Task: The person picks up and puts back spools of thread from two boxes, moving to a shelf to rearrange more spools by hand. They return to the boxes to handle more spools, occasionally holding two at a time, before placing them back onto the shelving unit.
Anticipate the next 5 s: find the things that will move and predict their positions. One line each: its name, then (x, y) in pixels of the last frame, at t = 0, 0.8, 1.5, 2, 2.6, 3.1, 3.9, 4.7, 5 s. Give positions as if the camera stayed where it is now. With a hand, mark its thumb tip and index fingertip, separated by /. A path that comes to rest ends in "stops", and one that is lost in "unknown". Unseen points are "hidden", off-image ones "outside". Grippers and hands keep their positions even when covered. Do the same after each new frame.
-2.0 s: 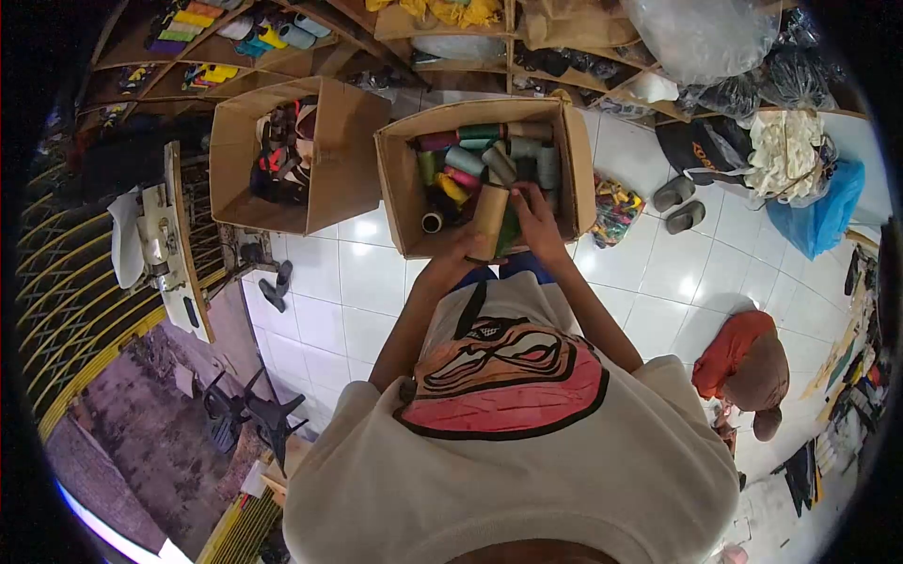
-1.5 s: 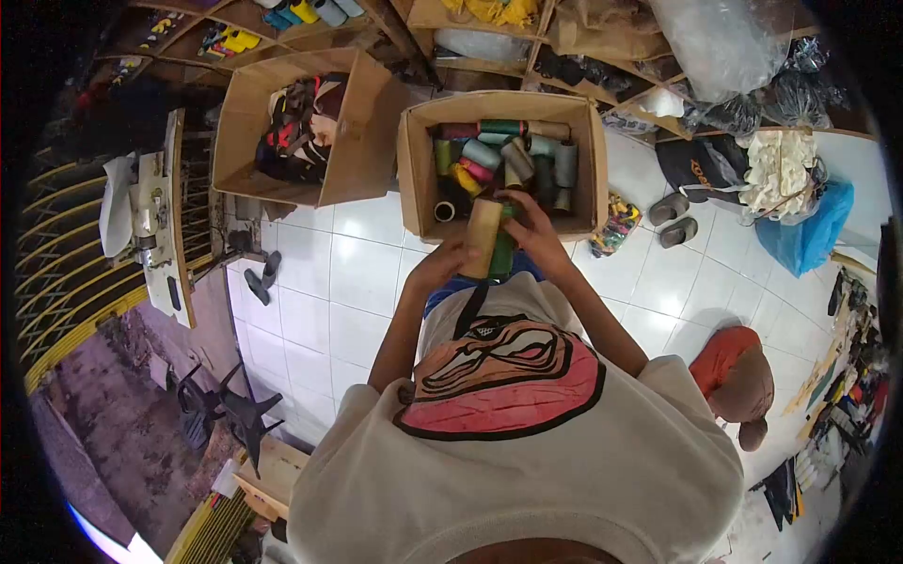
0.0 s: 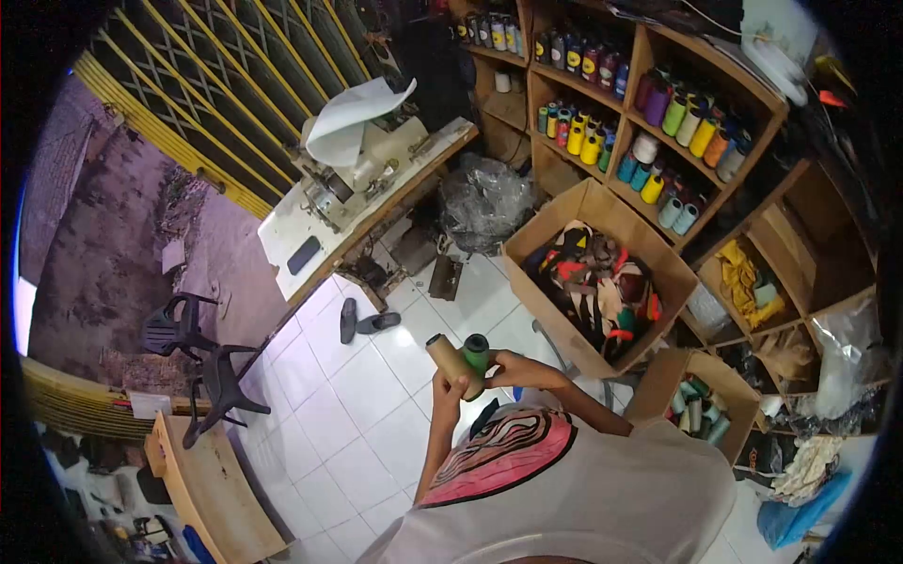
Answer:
tan thread spool: (454, 367) (439, 210) (425, 151) (443, 154) (456, 146) (489, 107) (528, 91) stops
green thread spool: (476, 355) (459, 206) (476, 128) (498, 103) (517, 82) stops
left hand: (462, 376)/(462, 358) (443, 228)/(453, 218) (438, 175)/(436, 161) (449, 183)/(450, 174) (466, 168)/(465, 170) (483, 133)/(474, 123) (470, 162)/(470, 162) (465, 172)/(466, 169) (453, 171)/(456, 167)
right hand: (483, 388)/(468, 367) (458, 238)/(464, 225) (469, 143)/(479, 141) (517, 95)/(531, 92) (494, 102)/(497, 101) (486, 118)/(493, 112) (526, 84)/(530, 91) (521, 95)/(525, 99) (500, 103)/(502, 105)

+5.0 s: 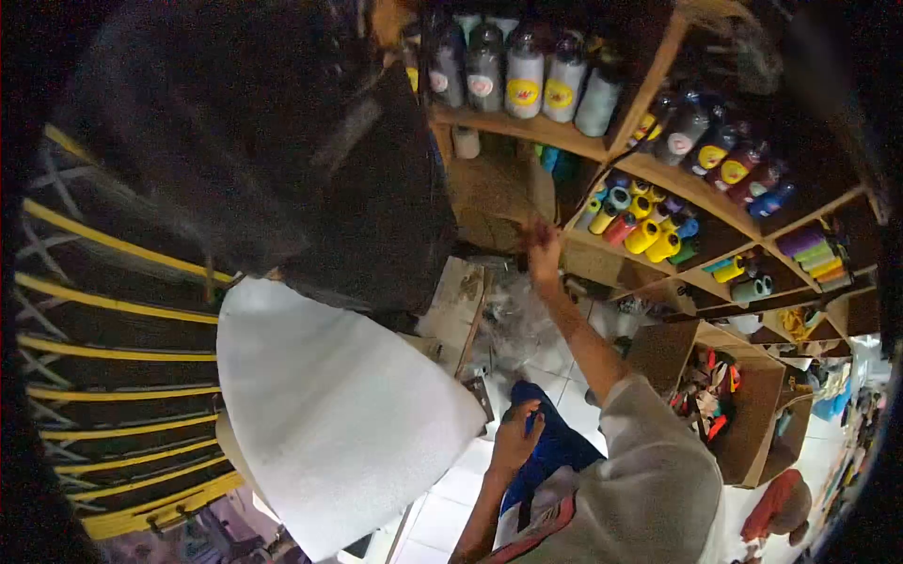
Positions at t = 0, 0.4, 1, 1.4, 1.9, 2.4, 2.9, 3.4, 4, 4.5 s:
left hand: (541, 417)/(537, 404) (549, 505)/(549, 489) (587, 549)/(594, 535) outside outside outside (753, 536)/(756, 529) (781, 486)/(775, 481) (779, 492)/(778, 488) (771, 500)/(771, 494)
right hand: (534, 226)/(529, 221) (570, 477)/(569, 466) (604, 537)/(608, 529) outside outside outside (753, 540)/(758, 532) (781, 492)/(785, 484) (758, 437)/(768, 422) (757, 431)/(766, 420)

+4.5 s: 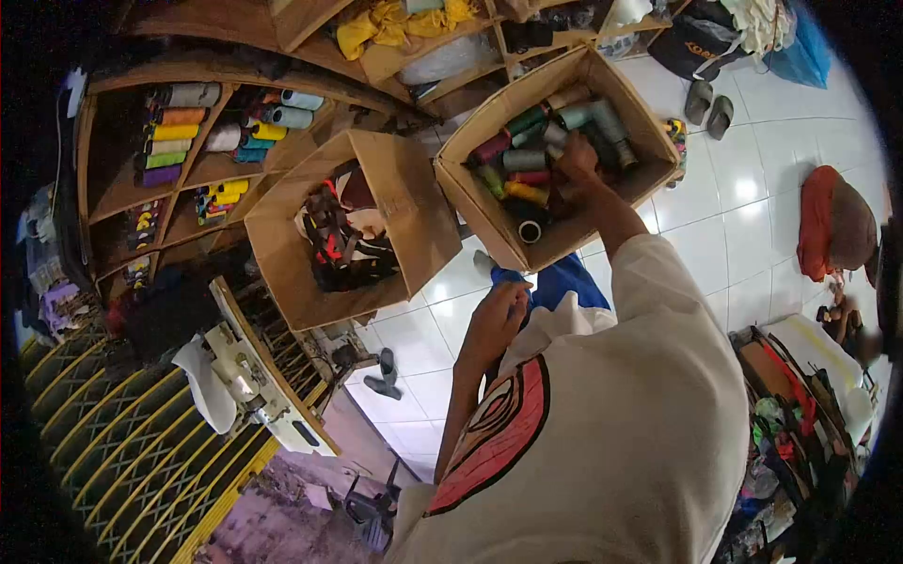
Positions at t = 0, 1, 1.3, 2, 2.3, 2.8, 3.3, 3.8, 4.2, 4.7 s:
light grey thread spool: (557, 138) (431, 271) (353, 381) (299, 448) (267, 430) (227, 399) (207, 395) (200, 379) (202, 329) (177, 268)
cream thread spool with black core: (529, 231) (437, 304) (393, 361) (332, 442) (304, 436) (250, 421) (226, 407) (211, 396) (196, 359) (205, 341)
left hand: (524, 300)/(525, 287) (410, 310)/(423, 289) (366, 375)/(372, 347) (340, 449)/(313, 427) (312, 435)/(306, 428) (255, 420)/(256, 409) (236, 406)/(236, 397) (226, 391)/(224, 388) (210, 352)/(209, 346) (220, 329)/(222, 327)
right hand: (555, 160)/(570, 134) (446, 307)/(441, 282) (372, 389)/(371, 365) (301, 440)/(297, 423) (272, 428)/(267, 412) (246, 403)/(245, 391) (224, 403)/(225, 388) (216, 385)/(215, 373) (217, 334)/(215, 322) (185, 271)/(181, 258)

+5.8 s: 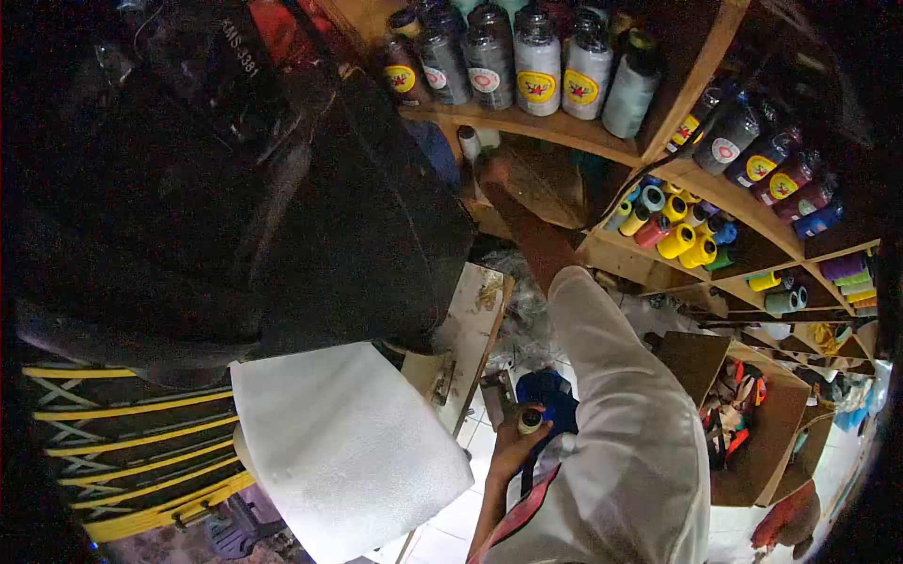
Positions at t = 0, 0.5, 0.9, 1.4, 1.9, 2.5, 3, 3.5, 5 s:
cream thread spool with black core: (529, 420) (511, 350) (492, 320) (481, 166) (464, 159) (465, 166) (465, 166) (465, 166) hidden
left hand: (551, 423)/(541, 411) (538, 337)/(523, 332) (524, 328)/(473, 300) (547, 388)/(534, 358) (559, 405)/(551, 374) (561, 465)/(563, 438) (570, 540)/(578, 525) (634, 551)/(642, 542) (771, 519)/(771, 514)
right hand: (470, 158)/(470, 148) (548, 363)/(535, 332) (513, 341)/(500, 300) (476, 197)/(477, 177) (468, 180)/(472, 179) (548, 312)/(547, 303) (623, 494)/(628, 477) (677, 539)/(684, 526) (767, 551)/(766, 544)

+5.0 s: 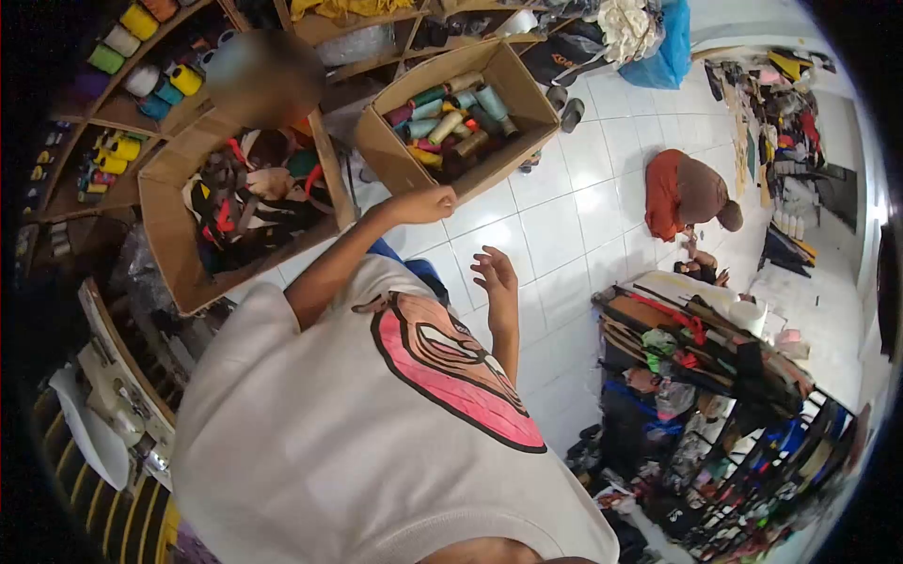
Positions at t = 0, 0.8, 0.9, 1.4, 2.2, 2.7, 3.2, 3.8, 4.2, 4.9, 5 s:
tan thread spool with black core: (471, 142) (471, 142) (471, 142) (454, 120) (444, 214) (412, 296) (346, 379) (336, 452) (307, 464) (246, 505) (223, 501)
cream thread spool with green core: (446, 127) (454, 111) (455, 112) (456, 100) (447, 172) (434, 299) (395, 427) (365, 532) (336, 543) (240, 554) (212, 546)
left hand: (452, 212)/(455, 205) (469, 125)/(448, 112) (459, 123)/(445, 110) (470, 113)/(465, 114) (463, 268)/(417, 233) (439, 369)/(382, 357) (377, 428)/(335, 414) (362, 495)/(322, 489) (349, 517)/(303, 495) (250, 547)/(225, 539) (224, 544)/(202, 530)
right hand: (485, 259)/(484, 249) (546, 155)/(538, 148) (549, 155)/(541, 147) (523, 136)/(514, 130) (452, 219)/(446, 186) (426, 321)/(392, 308) (351, 452)/(331, 408) (375, 537)/(341, 543) (343, 559)/outside (259, 559)/(218, 562) (233, 554)/(193, 552)

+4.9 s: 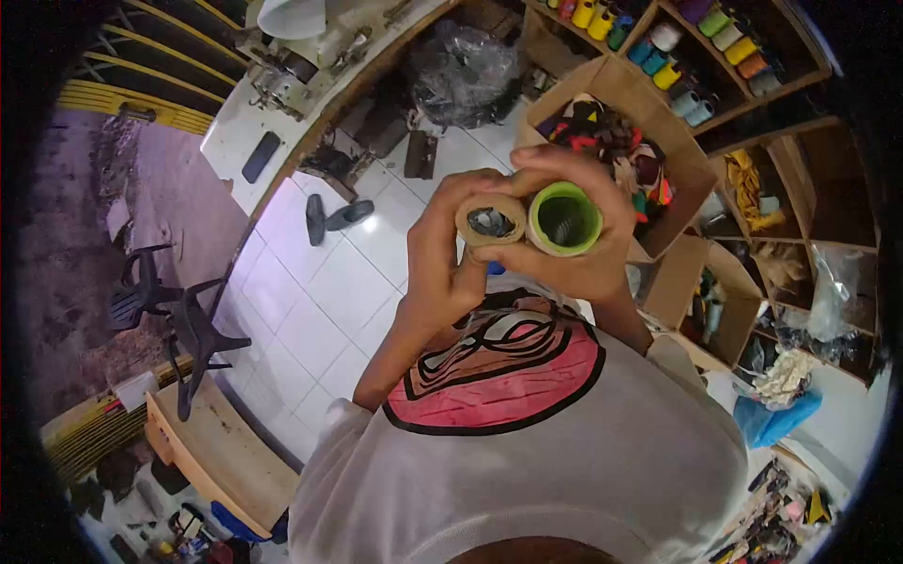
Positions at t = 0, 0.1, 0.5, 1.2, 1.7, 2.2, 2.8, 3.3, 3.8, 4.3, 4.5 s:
tan thread spool with black core: (490, 223) (478, 159) (457, 45) outside outside outside outside outside outside outside outside
cream thread spool with green core: (564, 220) (551, 153) (506, 34) outside outside outside outside outside outside outside outside
left hand: (501, 233)/(485, 178) (483, 175)/(472, 129) (476, 71)/(463, 49) outside outside outside outside outside outside outside outside
right hand: (491, 254)/(506, 153) (474, 190)/(491, 92) (454, 48)/(479, 14) outside outside outside outside outside outside outside outside

